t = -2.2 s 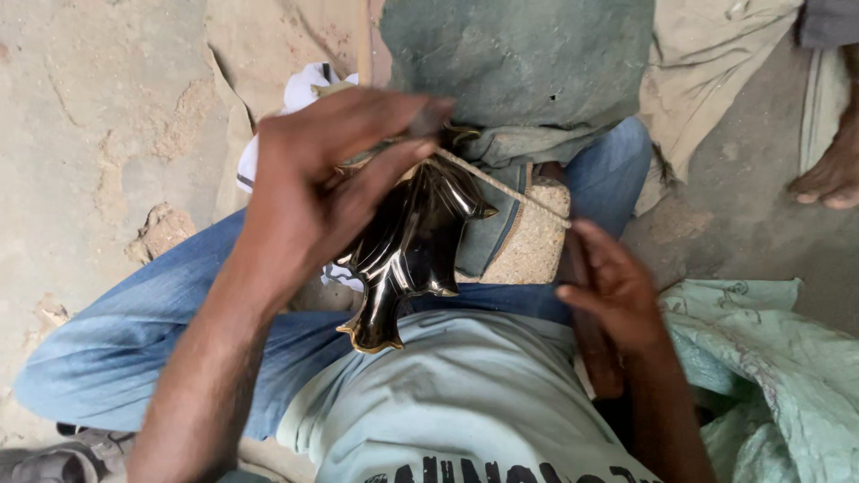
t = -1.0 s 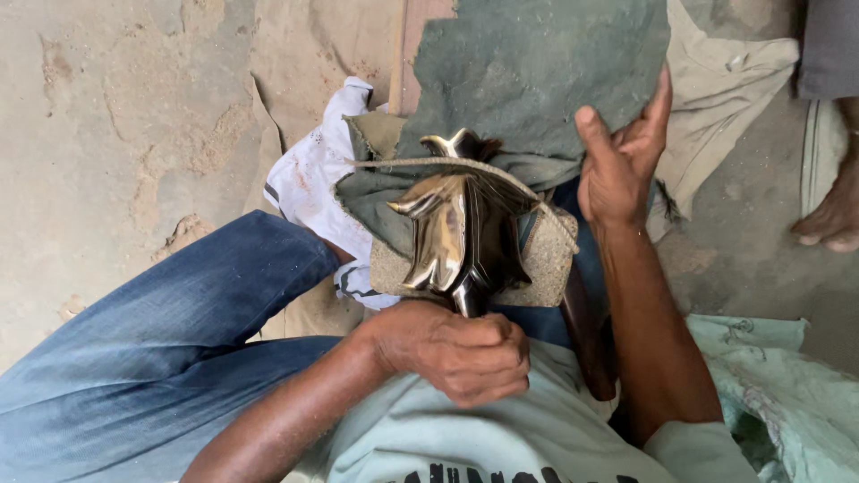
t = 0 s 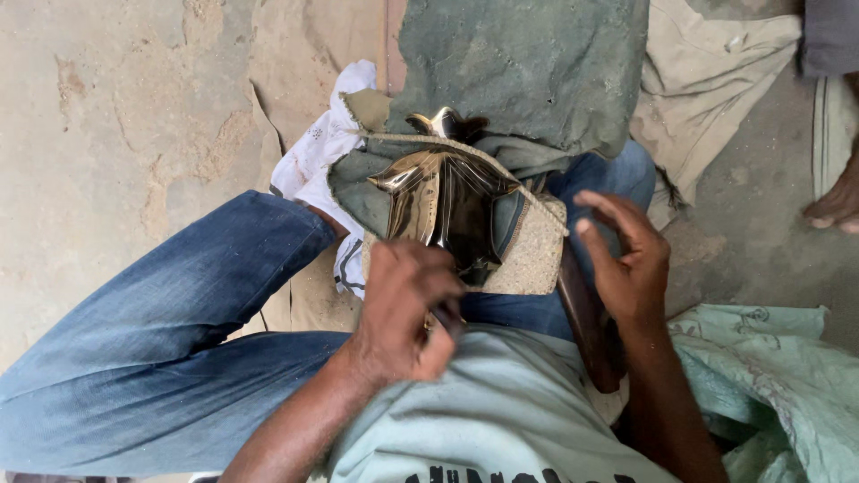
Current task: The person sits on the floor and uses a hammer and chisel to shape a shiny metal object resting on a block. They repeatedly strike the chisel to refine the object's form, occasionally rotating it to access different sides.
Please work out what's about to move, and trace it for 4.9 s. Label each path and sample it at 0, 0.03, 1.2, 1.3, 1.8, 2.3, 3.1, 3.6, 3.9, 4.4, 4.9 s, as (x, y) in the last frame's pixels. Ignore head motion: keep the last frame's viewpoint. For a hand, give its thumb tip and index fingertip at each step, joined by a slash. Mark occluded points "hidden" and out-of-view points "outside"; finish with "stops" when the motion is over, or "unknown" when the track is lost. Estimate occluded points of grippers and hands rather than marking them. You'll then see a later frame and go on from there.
shiny brass ornament: (444, 208) (444, 208) (444, 208) (444, 208) (418, 210) (443, 204) (445, 217) stops
small metal chisel: (446, 317) (439, 304) (508, 78) (518, 105) (488, 235) (461, 347) (474, 111) (523, 104) (540, 114) (541, 113) (532, 85)
wooden stick mallet: (585, 322) (585, 322) (673, 195) (704, 197) (641, 198) (614, 116) (635, 227) (700, 172) (676, 164) (632, 142) (644, 113)
left hand: (456, 312)/(458, 288) (447, 299)/(449, 276) (499, 118)/(502, 91) (495, 132)/(510, 100) (426, 334)/(421, 297) (493, 305)/(472, 314) (456, 138)/(461, 113) (512, 104)/(539, 86) (515, 88)/(558, 82) (514, 107)/(543, 91) (491, 104)/(524, 72)
right hand: (580, 224)/(586, 196) (577, 232)/(582, 203) (612, 260)/(643, 222) (616, 266)/(650, 222) (547, 246)/(569, 231) (583, 197)/(604, 167) (592, 249)/(611, 221) (594, 240)/(623, 218) (579, 233)/(604, 216) (575, 226)/(601, 207) (599, 190)/(626, 173)

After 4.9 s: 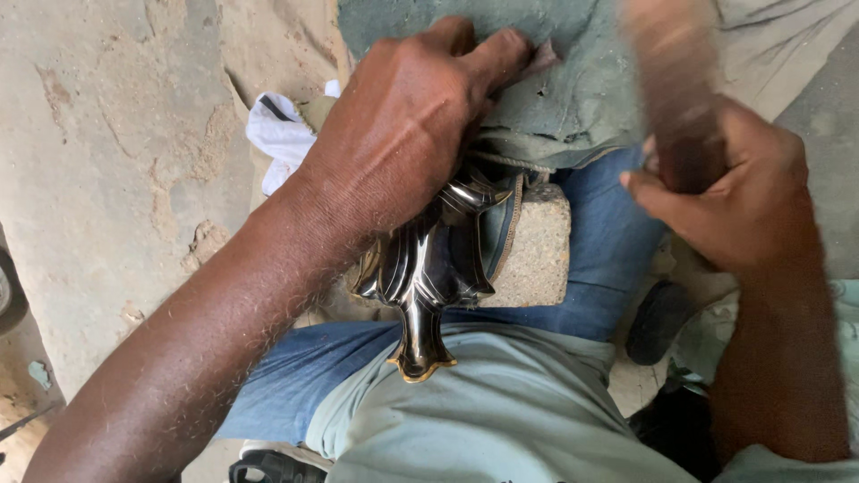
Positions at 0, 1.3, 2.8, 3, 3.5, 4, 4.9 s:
small metal chisel: (529, 64) (553, 101) (511, 103) (506, 77) (459, 58) (434, 62) (357, 140)
wooden stick mallet: (678, 94) (609, 162) (625, 135) (638, 101) (655, 57) (761, 24) (564, 217)
thin beige rope: (503, 160) (503, 160) (503, 160) (503, 160) (503, 160) (503, 160) (436, 139)
left hand: (479, 94)/(517, 48) (507, 94)/(498, 105) (487, 116)/(533, 74) (478, 105)/(509, 55) (455, 100)/(448, 46) (446, 101)/(425, 46) (381, 148)/(386, 135)
right hand: (625, 174)/(660, 153) (581, 239)/(603, 217) (620, 213)/(671, 159) (631, 189)/(675, 128) (670, 124)/(656, 30) (680, 102)/(645, 50) (508, 316)/(522, 277)

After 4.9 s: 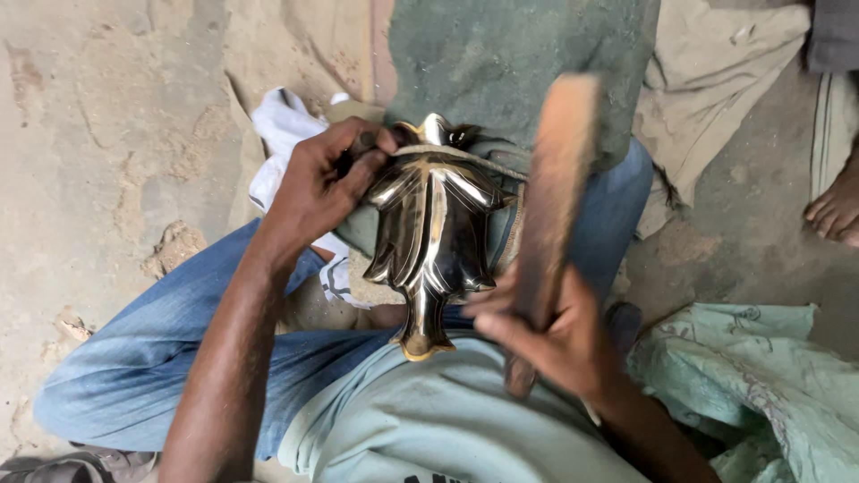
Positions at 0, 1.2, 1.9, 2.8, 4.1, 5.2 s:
small metal chisel: (360, 148) (334, 232) (406, 97) (520, 107) (516, 93) (507, 88)
wooden stick mallet: (549, 228) (494, 275) (671, 183) (740, 91) (687, 81) (783, 35)
thin beige rope: (440, 150) (430, 201) stops
left hand: (382, 157)/(388, 146) (368, 221)/(363, 199) (415, 141)/(413, 109) (504, 141)/(551, 81) (504, 126)/(527, 69) (498, 126)/(521, 60)
right hand: (496, 318)/(509, 282) (444, 317)/(470, 292) (611, 278)/(650, 198) (662, 170)/(689, 140) (689, 140)/(697, 120) (699, 128)/(714, 103)

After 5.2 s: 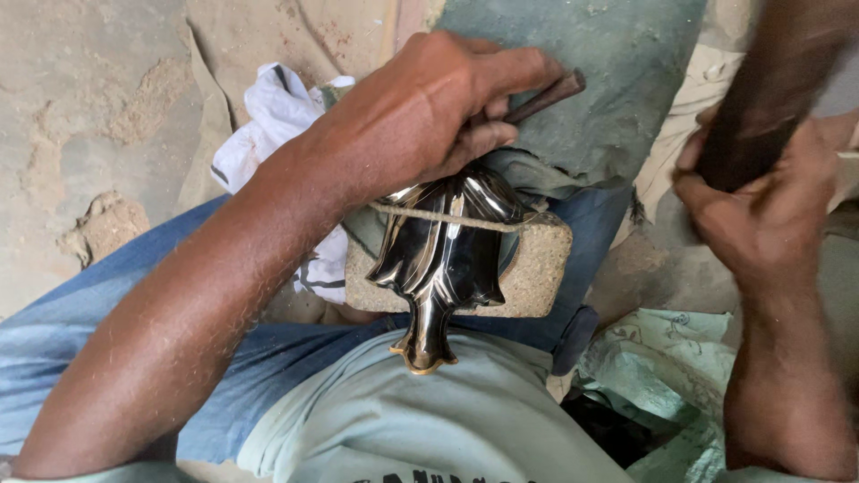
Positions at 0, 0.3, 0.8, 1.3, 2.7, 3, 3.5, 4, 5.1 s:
small metal chisel: (537, 102) (534, 101) (532, 95) (533, 90) (514, 83) (510, 73) (489, 78) (480, 79) (446, 88)
wooden stick mallet: (772, 87) (679, 96) (799, 80) (696, 80) outside (771, 29) outside outside outside
left hand: (520, 138)/(557, 76) (517, 138)/(550, 70) (514, 137)/(547, 65) (513, 131)/(549, 58) (501, 120)/(516, 45) (500, 120)/(504, 43) (489, 119)/(490, 43) (479, 120)/(478, 49) (467, 114)/(453, 53)
right hand: (685, 159)/(704, 139) (682, 163)/(705, 150) (700, 154)/(719, 138) (725, 153)/(753, 115) (791, 123)/(820, 96) (807, 112)/(839, 80) (812, 98)/(845, 64) (840, 73)/outside (858, 38)/outside

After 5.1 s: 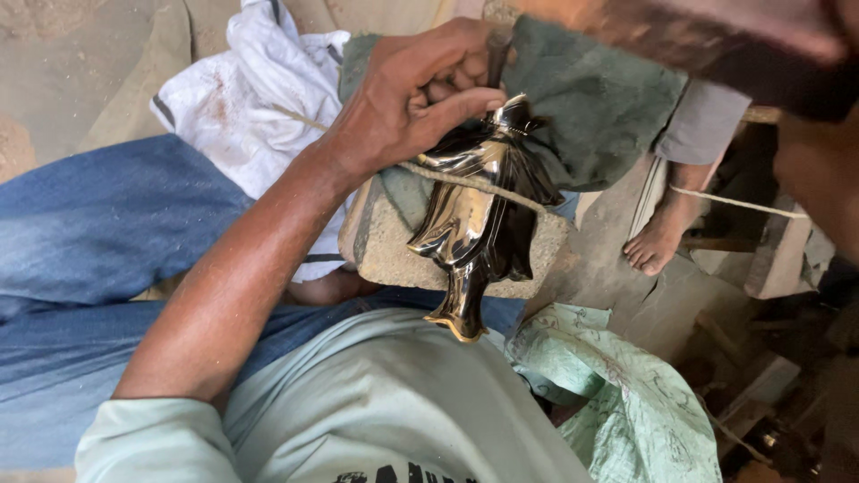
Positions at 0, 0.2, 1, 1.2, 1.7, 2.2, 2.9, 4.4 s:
small metal chisel: (495, 70) (488, 72) (468, 60) (457, 79) (555, 82) (555, 120) (564, 121) (555, 83)
wooden stick mallet: (711, 47) (721, 42) (764, 21) (595, 42) (702, 170) (649, 184) (605, 187) (680, 171)
left hand: (509, 99)/(513, 38) (511, 100)/(508, 59) (486, 83)/(480, 61) (474, 97)/(466, 80) (538, 117)/(572, 57) (532, 146)/(571, 107) (545, 127)/(564, 105) (534, 113)/(569, 67)
right hand: (752, 105)/(781, 72) (756, 106)/(785, 71) (755, 103)/(788, 65) (735, 127)/(764, 93) (639, 184)/(671, 157) (579, 215)/(600, 212) (551, 226)/(574, 217) (603, 212)/(641, 176)

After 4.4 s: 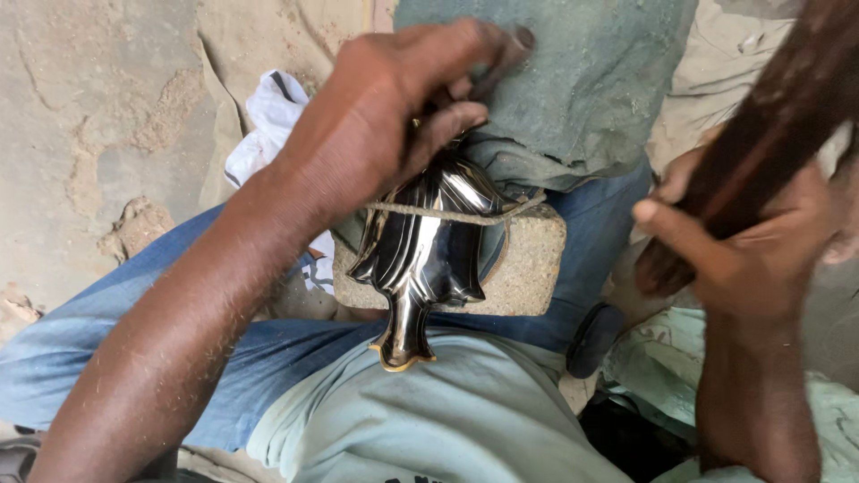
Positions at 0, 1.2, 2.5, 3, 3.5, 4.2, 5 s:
small metal chisel: (495, 71) (543, 139) (516, 85) (463, 60) (440, 64) (499, 66) (533, 123)
wooden stick mallet: (765, 127) (654, 193) (792, 109) outside outside outside (683, 182)
left hand: (486, 110)/(499, 49) (508, 120)/(560, 111) (500, 113)/(530, 58) (471, 108)/(461, 33) (463, 106)/(425, 52) (489, 104)/(499, 32) (509, 123)/(558, 92)
right hand: (650, 203)/(702, 145) (597, 253)/(626, 245) (662, 202)/(718, 145) (723, 89)/(758, 10) (736, 72)/(779, 14) (710, 148)/(773, 113) (641, 244)/(679, 226)

